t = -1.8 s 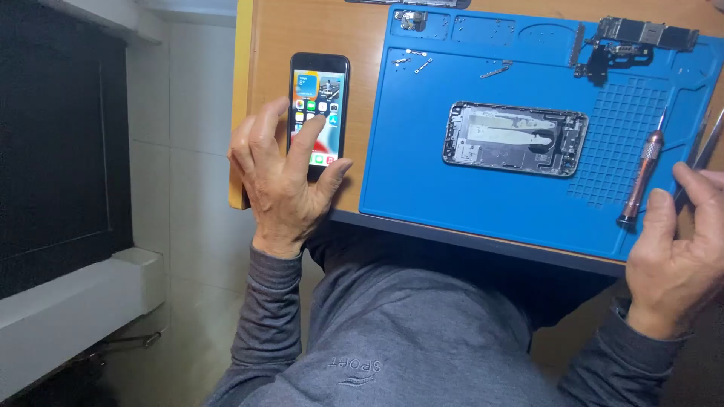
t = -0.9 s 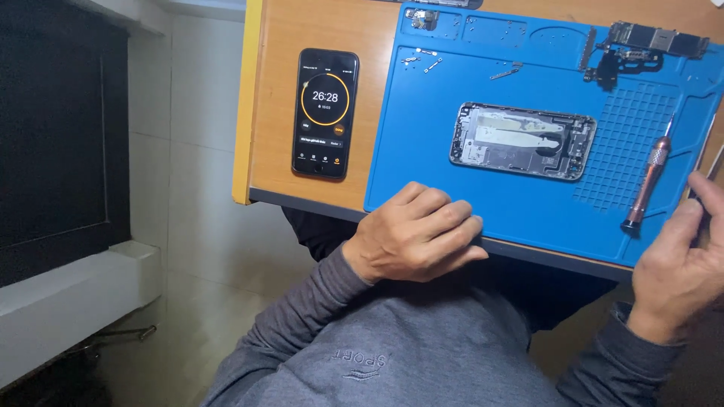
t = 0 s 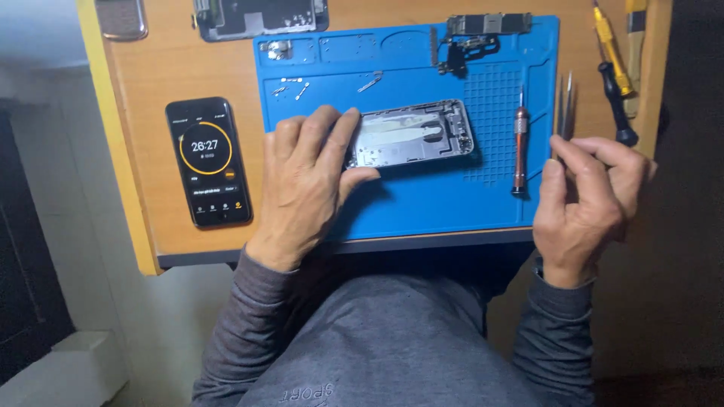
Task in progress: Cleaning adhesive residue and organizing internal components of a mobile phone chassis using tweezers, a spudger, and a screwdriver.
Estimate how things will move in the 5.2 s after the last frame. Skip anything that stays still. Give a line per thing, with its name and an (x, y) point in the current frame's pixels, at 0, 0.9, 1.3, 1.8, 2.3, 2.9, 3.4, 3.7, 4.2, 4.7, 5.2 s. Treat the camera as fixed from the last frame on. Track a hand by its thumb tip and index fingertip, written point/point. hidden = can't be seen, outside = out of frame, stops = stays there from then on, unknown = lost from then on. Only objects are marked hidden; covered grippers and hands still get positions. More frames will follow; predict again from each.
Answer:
rose-gold precision screwdriver: (520, 145) (520, 145) (520, 145) (520, 145) (520, 145) (520, 145) (520, 145) (520, 145) (520, 148) (539, 164) (475, 160)
left hand: (379, 176)/(353, 111) (377, 169)/(345, 135) (377, 169)/(344, 140) (379, 174)/(347, 145) (377, 171)/(347, 148) (382, 175)/(360, 118) (378, 174)/(359, 110) (374, 165)/(347, 111) (375, 166)/(338, 128) (372, 165)/(343, 127) (369, 164)/(353, 110)
right hand: (557, 156)/(553, 136) (475, 171)/(479, 143) (460, 148)/(461, 128) (457, 159)/(454, 143) (453, 165)/(452, 148) (504, 161)/(501, 146) (575, 177)/(589, 156) (499, 190)/(519, 157) (523, 187)/(502, 163) (541, 191)/(546, 184) (481, 183)/(490, 156)

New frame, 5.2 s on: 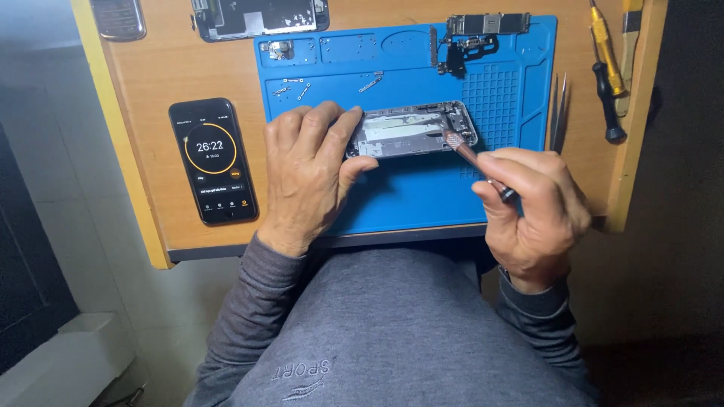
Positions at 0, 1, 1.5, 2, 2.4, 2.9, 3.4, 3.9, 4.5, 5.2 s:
rose-gold precision screwdriver: (473, 159) (451, 146) (451, 147) (453, 146) (442, 149) (438, 146) (439, 147) (490, 142) (475, 143) (477, 143)
right hand: (478, 186)/(487, 159) (455, 167)/(459, 143) (455, 167)/(459, 145) (457, 168)/(461, 144) (438, 172)/(451, 149) (437, 165)/(447, 147) (437, 152)/(451, 150) (484, 146)/(495, 133) (471, 148)/(480, 136) (473, 149)/(484, 139)

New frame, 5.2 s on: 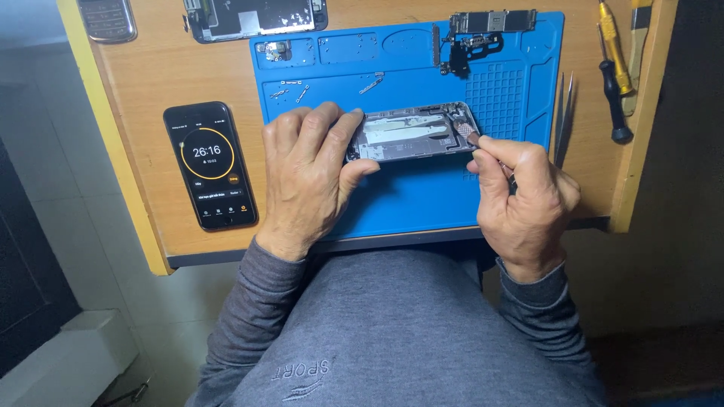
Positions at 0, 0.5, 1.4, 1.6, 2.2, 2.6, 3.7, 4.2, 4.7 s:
rose-gold precision screwdriver: (483, 149) (483, 149) (484, 155) (485, 156) (609, 138) (610, 140) (603, 142) (601, 141) (596, 139)
left hand: (374, 169)/(357, 112) (374, 169)/(357, 112) (373, 170)/(356, 112) (374, 169)/(357, 112) (389, 182)/(359, 116) (369, 218)/(355, 183) (365, 206)/(360, 200) (365, 207)/(356, 199) (362, 209)/(352, 201)
right hand: (478, 152)/(489, 141) (477, 152)/(489, 139) (474, 148)/(487, 139) (479, 146)/(490, 148) (603, 160)/(594, 140) (590, 162)/(591, 142) (601, 166)/(594, 154) (597, 168)/(589, 153) (593, 165)/(589, 152)

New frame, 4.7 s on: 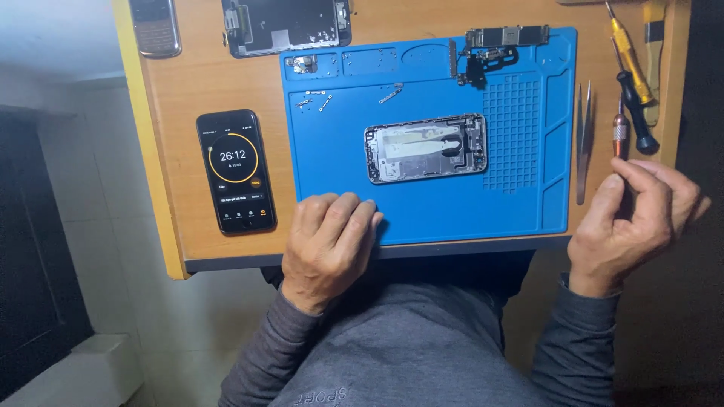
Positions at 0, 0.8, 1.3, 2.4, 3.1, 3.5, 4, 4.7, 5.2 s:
metal tweezers: (584, 142) (584, 142) (584, 142) (590, 146) (541, 29) (492, 61) (468, 68) (461, 67) (460, 73)
right hand: (619, 173)/(613, 160) (684, 141)/(682, 132) (605, 151)/(609, 153) (583, 144)/(596, 138) (502, 28)/(513, 29) (456, 59)/(458, 66) (435, 72)/(439, 71) (430, 71)/(433, 71) (430, 73)/(432, 77)

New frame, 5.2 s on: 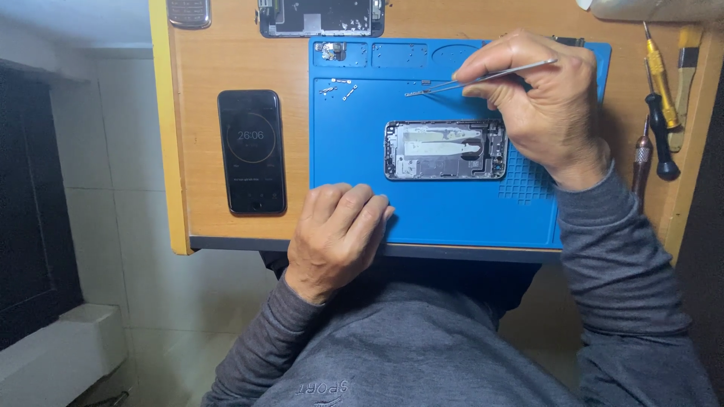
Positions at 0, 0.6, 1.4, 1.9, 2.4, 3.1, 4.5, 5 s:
metal tweezers: (489, 77) (500, 75) (533, 58) (534, 60) (624, 179) (643, 180) (476, 83) (424, 97)
tiny silver metal strip: (350, 93) (350, 93) (350, 93) (350, 93) (350, 93) (350, 93) (364, 101) (367, 107)
left hand: (391, 206)/(381, 201) (392, 206)/(382, 200) (393, 207)/(383, 200) (392, 207)/(383, 201) (395, 210)/(386, 199) (395, 209)/(389, 200) (367, 130)/(357, 100) (360, 130)/(358, 107)
right hand: (459, 73)/(462, 77) (464, 72)/(470, 75) (490, 51)/(501, 59) (492, 52)/(500, 59) (613, 190)/(607, 166) (650, 184)/(632, 175) (424, 91)/(435, 80) (396, 101)/(399, 97)

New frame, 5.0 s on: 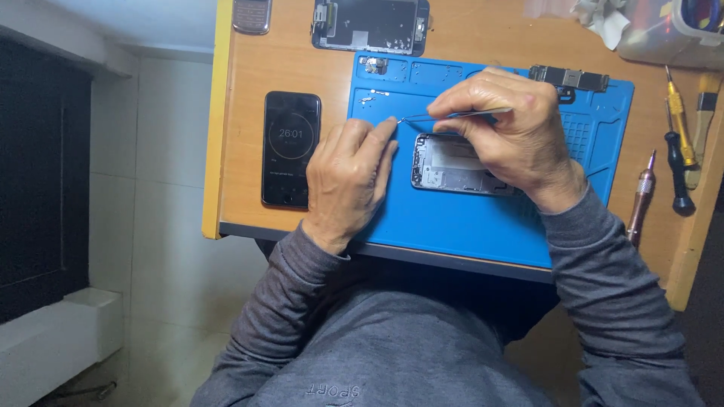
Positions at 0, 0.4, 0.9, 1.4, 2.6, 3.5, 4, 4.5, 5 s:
metal tweezers: (457, 115) (457, 116) (458, 124) (458, 125) (461, 130) (458, 134) (487, 106) (486, 105) (468, 141)
left hand: (391, 141)/(392, 119) (386, 133)/(386, 127) (390, 135)/(387, 131) (382, 132)/(382, 134) (378, 132)/(378, 138) (391, 132)/(389, 134) (405, 142)/(410, 128) (406, 146)/(408, 138) (389, 136)/(387, 136)
right hand: (430, 117)/(433, 113) (427, 120)/(432, 117) (428, 124)/(431, 122) (426, 132)/(432, 124) (431, 135)/(437, 129) (427, 137)/(431, 133) (461, 103)/(467, 105) (459, 103)/(462, 106) (439, 135)/(438, 142)

